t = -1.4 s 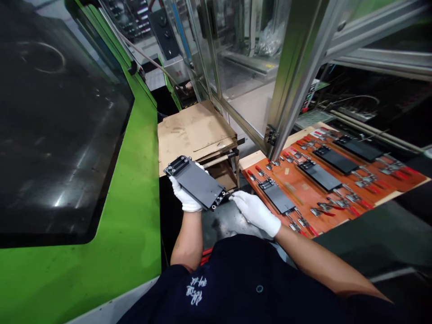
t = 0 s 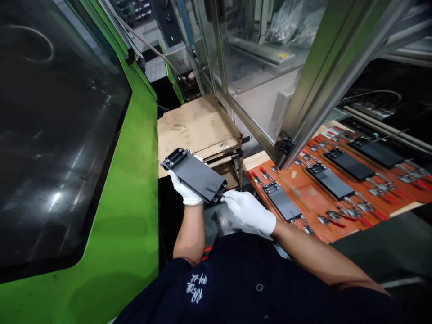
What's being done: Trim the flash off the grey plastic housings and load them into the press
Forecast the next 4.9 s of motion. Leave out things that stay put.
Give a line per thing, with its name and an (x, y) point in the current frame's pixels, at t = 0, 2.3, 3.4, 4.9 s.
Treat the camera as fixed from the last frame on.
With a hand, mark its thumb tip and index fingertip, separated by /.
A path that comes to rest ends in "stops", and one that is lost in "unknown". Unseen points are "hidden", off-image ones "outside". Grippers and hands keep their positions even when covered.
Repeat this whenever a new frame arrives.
grey plastic housing: (194, 176) (239, 206) (245, 207) (230, 203)
thin metal trimming tool: (222, 196) (275, 227) (270, 223) (288, 224)
left hand: (168, 169)/(188, 154) (217, 197)/(241, 196) (222, 197)/(247, 195) (204, 197)/(229, 181)
right hand: (225, 199)/(220, 201) (288, 228)/(281, 236) (286, 228)/(275, 234) (309, 229)/(299, 233)

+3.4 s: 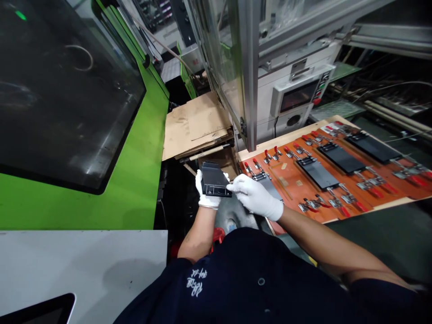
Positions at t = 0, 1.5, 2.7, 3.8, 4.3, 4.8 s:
grey plastic housing: (215, 179) (199, 172) (182, 175) hidden hidden (191, 142)
thin metal trimming tool: (225, 187) (235, 186) (226, 193) (238, 190) (240, 176) (233, 184)
left hand: (199, 171)/(217, 170) (180, 166)/(199, 156) (157, 172)/(175, 153) unknown
right hand: (236, 191)/(228, 195) (250, 191)/(240, 192) (237, 197)/(233, 202) (256, 201)/(243, 197) (257, 184)/(246, 186) (257, 193)/(240, 189)

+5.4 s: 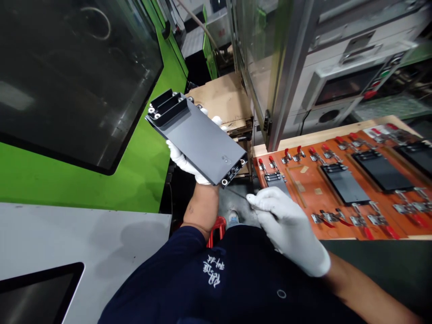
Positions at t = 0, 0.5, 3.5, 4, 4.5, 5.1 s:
grey plastic housing: (196, 139) (194, 142) (224, 190) (222, 184) (209, 175) (201, 176)
thin metal trimming tool: (240, 195) (241, 192) (228, 162) (222, 175) (224, 170) (237, 183)
left hand: (167, 138)/(192, 100) (165, 141)/(187, 103) (212, 175)/(228, 175) (223, 176)/(222, 170) (213, 171)/(196, 154) (210, 180)/(188, 159)
right hand: (258, 204)/(248, 211) (261, 205)/(245, 200) (230, 170)/(230, 169) (219, 178)/(225, 185) (229, 178)/(231, 188) (238, 188)/(238, 195)

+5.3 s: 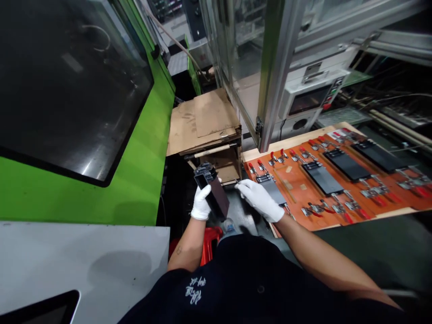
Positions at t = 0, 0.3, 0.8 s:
grey plastic housing: (213, 191) (242, 195) (272, 194)
thin metal trimming tool: (233, 183) (249, 181) hidden
left hand: (212, 185)/(210, 175) (242, 187)/(245, 184) (279, 186)/(284, 188)
right hand: (236, 185)/(239, 193) (245, 182)/(253, 190) unknown

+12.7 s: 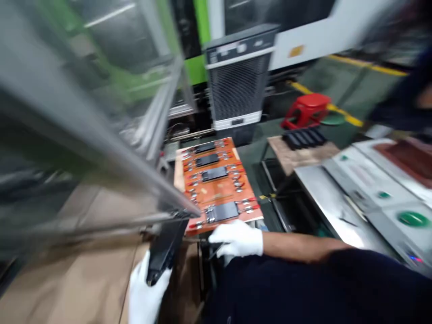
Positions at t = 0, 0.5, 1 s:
grey plastic housing: (167, 248) (283, 202) outside
left hand: (163, 264)/(151, 249) (257, 204)/(251, 196) (299, 188)/(292, 188)
right hand: (219, 253)/(212, 244) (297, 209)/(291, 199) outside

